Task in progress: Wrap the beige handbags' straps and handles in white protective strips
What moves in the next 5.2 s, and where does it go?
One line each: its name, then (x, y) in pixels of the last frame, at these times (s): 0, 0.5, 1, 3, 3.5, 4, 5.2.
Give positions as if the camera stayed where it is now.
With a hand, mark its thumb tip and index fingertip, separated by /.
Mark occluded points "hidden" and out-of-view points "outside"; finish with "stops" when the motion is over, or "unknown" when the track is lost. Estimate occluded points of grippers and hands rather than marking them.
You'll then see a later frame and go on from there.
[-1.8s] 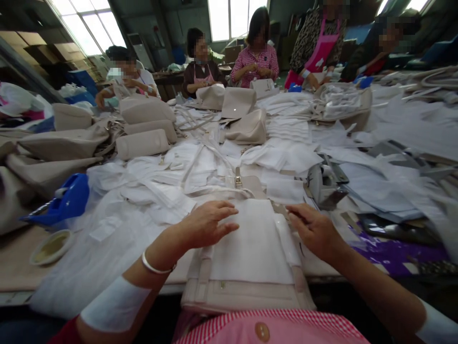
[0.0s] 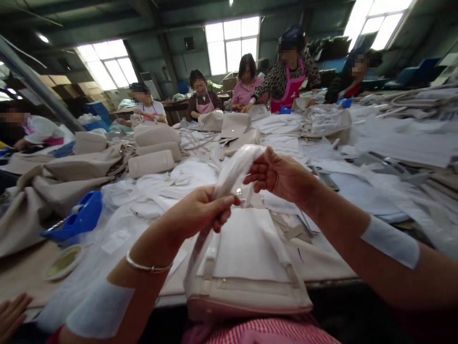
long beige strap in translucent sleeve: (236, 167) (219, 157) (204, 154) (222, 190) (247, 199) (227, 192) (249, 194)
left hand: (237, 201)/(238, 208) (186, 166)/(191, 165) unknown
right hand: (262, 152)/(253, 164) (246, 198)/(242, 193) (242, 192)/(246, 197) (228, 259)/(236, 280) (256, 244)/(256, 258) (257, 218)/(252, 237) (250, 228)/(254, 242)

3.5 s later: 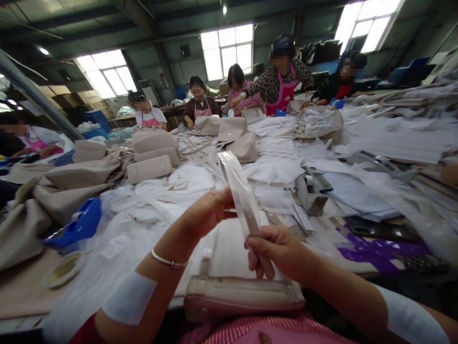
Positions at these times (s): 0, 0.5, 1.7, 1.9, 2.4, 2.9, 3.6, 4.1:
long beige strap in translucent sleeve: (243, 201) (221, 195) (240, 197) (237, 205) (237, 205) (230, 213) (243, 222) (248, 224)
left hand: (233, 185)/(244, 201) (232, 218)/(236, 217) (237, 237)/(242, 246) (245, 242)/(240, 257) (242, 240)/(244, 255) (242, 242)/(238, 254) (253, 260)/(251, 268) (250, 255)/(257, 261)
right hand: (244, 242)/(247, 256) (247, 218)/(243, 236) (240, 228)/(245, 240) (239, 233)/(247, 241) (246, 248)/(250, 256) (243, 252)/(243, 262) (244, 248)/(253, 257) (251, 235)/(264, 247)

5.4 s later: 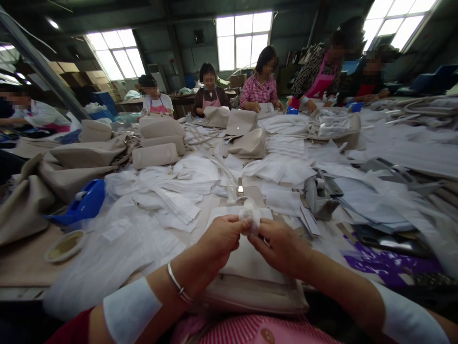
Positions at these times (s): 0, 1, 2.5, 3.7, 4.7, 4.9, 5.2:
beige handbag with white foam sheet: (249, 260) (249, 260) (249, 260) (246, 261) (226, 244) (226, 245) (227, 248)
long beige strap in translucent sleeve: (250, 217) (249, 209) (247, 212) (262, 240) hidden hidden hidden
left hand: (256, 220)/(251, 228) (254, 218)/(249, 223) (248, 211)/(247, 222) (264, 251)/(267, 257) (262, 259)/(259, 256) unknown
right hand: (251, 233)/(255, 242) (251, 203)/(257, 209) (260, 218)/(268, 225) (272, 252)/(269, 261) unknown

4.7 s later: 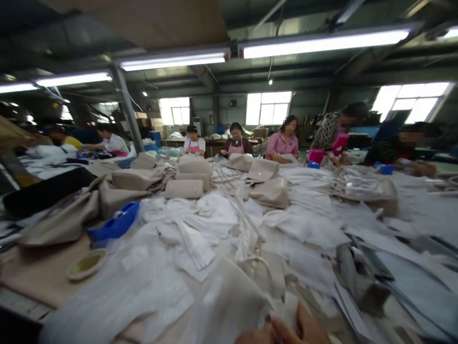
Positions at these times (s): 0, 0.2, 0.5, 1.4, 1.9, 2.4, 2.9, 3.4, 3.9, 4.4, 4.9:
beige handbag with white foam sheet: (243, 311) (244, 312) (245, 316) (249, 327) (251, 330) (251, 327) (257, 327) (253, 325) (255, 321) (256, 325) (255, 325)
long beige strap in translucent sleeve: hidden hidden hidden (280, 331) (281, 325) (283, 320) stops
narrow beige strip: hidden hidden hidden hidden (339, 302) (339, 302) (339, 302) (349, 274) (344, 303) (339, 294) (334, 291)

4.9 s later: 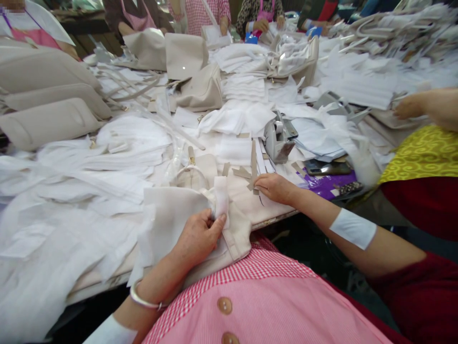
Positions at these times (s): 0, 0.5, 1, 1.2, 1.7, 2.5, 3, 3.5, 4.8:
narrow beige strip: (253, 164) (266, 120) (252, 150) (253, 146) (253, 146) (253, 146) (253, 146) (253, 146) hidden
narrow beige strip: hidden hidden hidden hidden hidden (247, 197) (266, 195) (270, 202) hidden
right hand: (257, 188)/(254, 190) (283, 120)/(276, 120) (263, 144)/(261, 150) (272, 124)/(269, 128) (282, 124)/(278, 124) (236, 175)/(244, 175) (254, 172)/(256, 167) (260, 169)/(255, 172) (223, 212)/(226, 218)

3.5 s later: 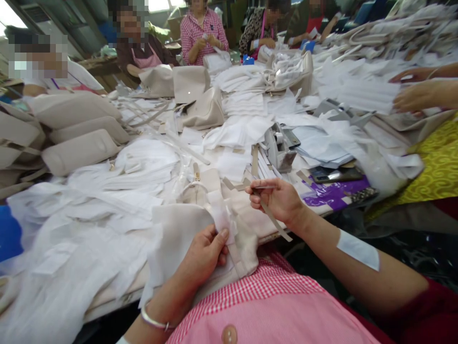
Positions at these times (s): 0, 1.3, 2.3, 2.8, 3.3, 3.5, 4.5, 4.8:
beige handbag with white foam sheet: (204, 232) (196, 239) (191, 246) (192, 243) (188, 245) (192, 244) (191, 245) (188, 247)
long beige strap in translucent sleeve: (218, 218) (218, 221) (210, 231) (210, 228) (208, 229) (211, 228) (207, 231) (206, 238)
narrow beige strip: (272, 216) hidden (230, 248) (233, 248) hidden hidden hidden hidden
left hand: (229, 230)/(228, 241) (227, 235)/(224, 242) (224, 236)/(223, 247) (219, 234)/(224, 247) (224, 235)/(222, 256) (223, 235)/(223, 254) (221, 236)/(222, 260) (220, 238)/(220, 261)
right hand: (260, 183)/(256, 186) (228, 228)/(230, 234) (211, 233)/(211, 231) (216, 228)/(215, 232) (215, 234)/(210, 235) (229, 238)/(226, 237) (230, 222)/(212, 227) (213, 238)/(202, 238)

